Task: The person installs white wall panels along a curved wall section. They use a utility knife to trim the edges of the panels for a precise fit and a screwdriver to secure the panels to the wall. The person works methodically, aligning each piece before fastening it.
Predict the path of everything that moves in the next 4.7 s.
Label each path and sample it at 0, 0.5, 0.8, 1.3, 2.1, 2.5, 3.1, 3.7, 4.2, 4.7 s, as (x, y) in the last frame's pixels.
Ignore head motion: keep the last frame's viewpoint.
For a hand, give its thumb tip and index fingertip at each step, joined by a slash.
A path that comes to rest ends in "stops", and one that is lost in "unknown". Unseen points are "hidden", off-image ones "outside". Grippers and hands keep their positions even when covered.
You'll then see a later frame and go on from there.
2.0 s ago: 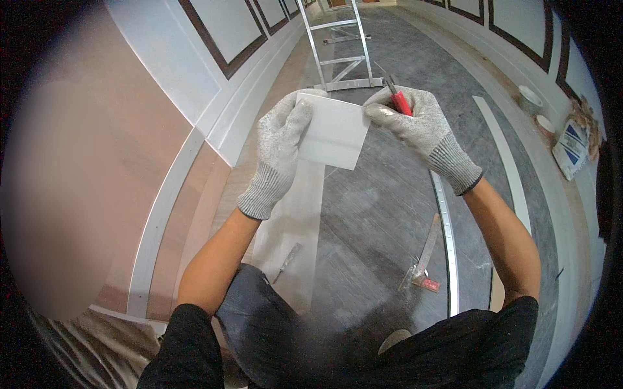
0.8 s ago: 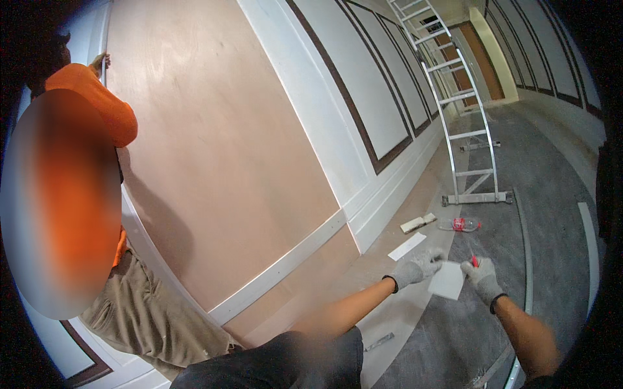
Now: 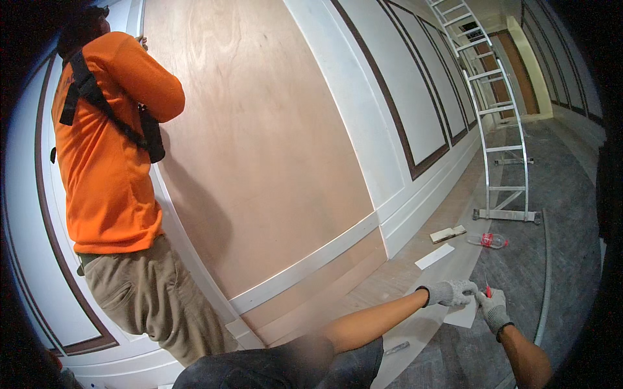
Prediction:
small white square panel piece: (461, 311) (463, 308) (462, 308) (471, 311) (483, 310) (484, 311) (492, 313) (498, 305) (503, 299) (511, 301)
red utility knife: (488, 293) (490, 289) (489, 288) (501, 291) (512, 290) (514, 290) (525, 291) hidden hidden (543, 285)
left hand: (468, 301)/(472, 296) (470, 296)/(473, 292) (465, 297)/(467, 292) (463, 301)/(466, 295) (472, 304)/(474, 295) (473, 306)/(475, 296) (480, 300)/(481, 293) (512, 319)/(517, 313) (514, 315)/(519, 310) (529, 318)/(533, 304)
right hand: (479, 296)/(481, 303) (482, 292)/(484, 301) (480, 291)/(483, 299) (489, 293)/(493, 300) (501, 291)/(504, 299) (504, 291)/(508, 299) (513, 293)/(518, 300) (541, 301)/(541, 307) (543, 296)/(543, 302) (541, 293)/(540, 299)

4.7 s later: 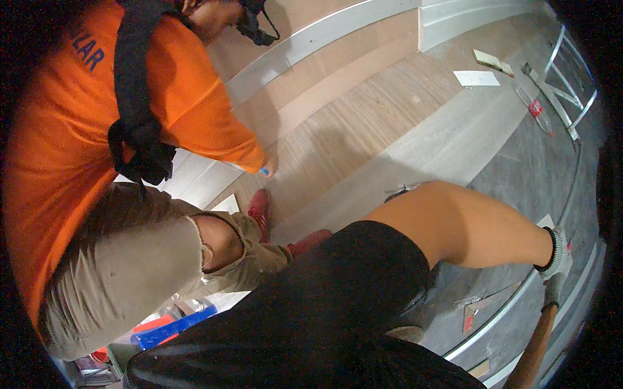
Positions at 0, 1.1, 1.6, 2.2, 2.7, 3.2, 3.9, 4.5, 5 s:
small white square panel piece: (546, 224) (575, 181) (592, 185) (558, 144) (568, 151) (574, 177) (576, 180) (573, 209) (555, 178)
red utility knife: (569, 247) (595, 215) (564, 206) (567, 178) (576, 195) (577, 220) (569, 230) (578, 209) (572, 196)
left hand: (550, 272)/(558, 258) (571, 199)/(578, 174) unknown
right hand: (565, 252)/(560, 253) (592, 202)/(584, 211) (560, 202)/(552, 209) (563, 166)/(548, 175) (580, 201)/(553, 196) (581, 240)/(564, 212) (576, 249)/(557, 217) (580, 227)/(564, 199) (573, 184)/(553, 181)

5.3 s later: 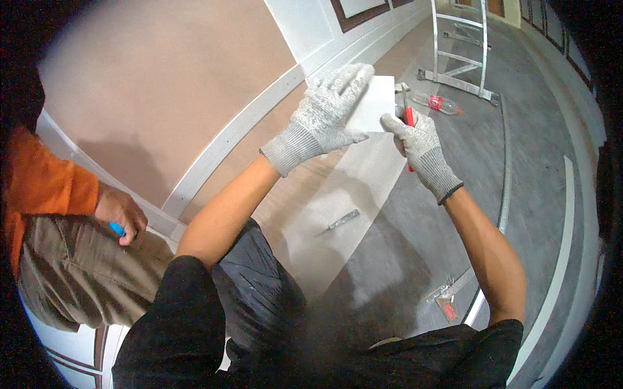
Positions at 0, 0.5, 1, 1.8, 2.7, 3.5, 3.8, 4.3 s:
small white square panel piece: (373, 105) (341, 111) (345, 100) (353, 97) (249, 164) (197, 158) (169, 160) (131, 157)
red utility knife: (410, 119) (377, 141) (380, 227) (393, 231) (387, 248) (336, 193) (238, 150) (148, 137)
left hand: (366, 131)/(365, 68) (330, 103)/(332, 105) (330, 93)/(330, 95) (336, 92)/(333, 98) (232, 166)/(234, 160) (190, 165)/(194, 162) (163, 167)/(167, 163) (125, 165)/(128, 158)
right hand: (383, 117)/(395, 130) (359, 140)/(367, 156) (380, 233)/(386, 227) (397, 237)/(405, 230) (390, 254)/(395, 247) (330, 200)/(342, 196) (227, 157)/(244, 156) (138, 145)/(146, 144)

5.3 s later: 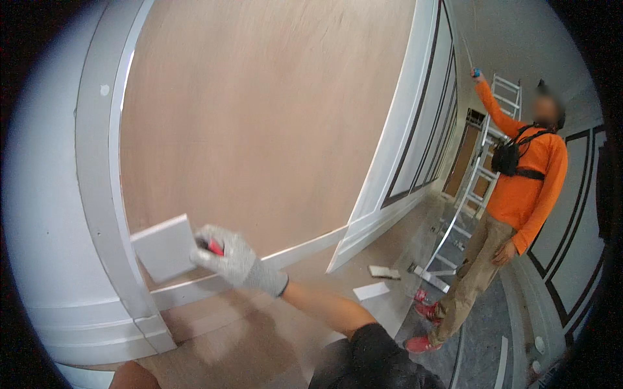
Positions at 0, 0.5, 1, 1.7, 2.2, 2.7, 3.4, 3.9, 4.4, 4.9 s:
small white square panel piece: (165, 249) (199, 291) (188, 277) (195, 280) (193, 270) (189, 281) (190, 280) (189, 281) (194, 272) (190, 274)
red utility knife: (214, 248) (242, 288) (232, 277) stops
right hand: (195, 255)/(200, 247) (224, 293)/(224, 279) (211, 284)/(215, 272) (213, 286)/(222, 279) (214, 286)/(222, 275) (213, 287)/(221, 280) (212, 287)/(220, 275) (213, 286)/(223, 280) stops

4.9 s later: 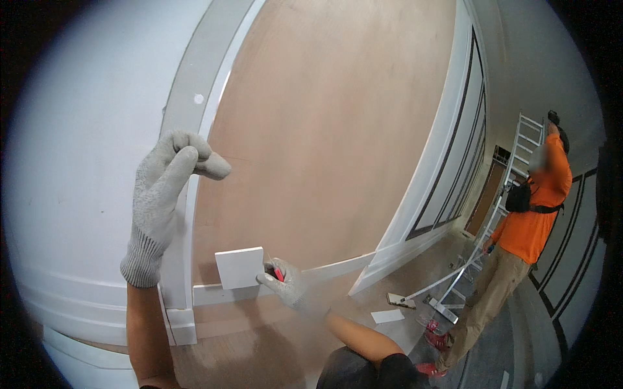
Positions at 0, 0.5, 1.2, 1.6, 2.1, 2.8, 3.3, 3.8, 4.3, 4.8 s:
small white square panel piece: (239, 267) (245, 259) (240, 234) (237, 238) (222, 258) (192, 322) (189, 319) stops
red utility knife: (279, 275) (278, 270) (271, 247) (271, 253) (256, 266) (218, 327) (214, 328) stops
left hand: (188, 146)/(209, 157) (190, 208)/(192, 211) (219, 251)/(217, 241) (216, 250)/(210, 239) (201, 271)/(197, 268) (179, 331)/(174, 327) (180, 332)/(174, 329) (175, 330)/(173, 330) (179, 331)/(168, 326) (186, 327)/(188, 317)
right hand: (260, 276)/(266, 273) (260, 269)/(263, 267) (253, 245)/(253, 242) (254, 252)/(257, 247) (239, 269)/(242, 266) (207, 327)/(211, 323) (205, 327)/(212, 327) (203, 327)/(207, 322) stops

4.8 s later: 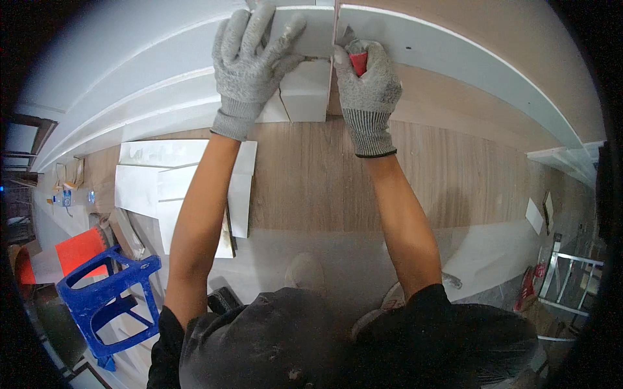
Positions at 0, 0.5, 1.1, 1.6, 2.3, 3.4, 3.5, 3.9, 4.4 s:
red utility knife: (358, 62) (351, 85) (350, 75) (354, 73) (357, 71) stops
left hand: (297, 55)/(304, 23) (299, 56)/(303, 20) (302, 55)/(303, 22) (292, 58)/(298, 21) (293, 55)/(301, 21) (282, 52)/(276, 10) (281, 52)/(276, 9) (281, 52)/(274, 9) (282, 50)/(266, 7)
right hand: (335, 52)/(356, 51) (329, 77)/(344, 69) (334, 61)/(341, 61) (337, 57)/(342, 66) (338, 59)/(344, 64) (337, 59)/(342, 65) (338, 59)/(342, 66) (337, 58)/(343, 72) (338, 58)/(341, 67)

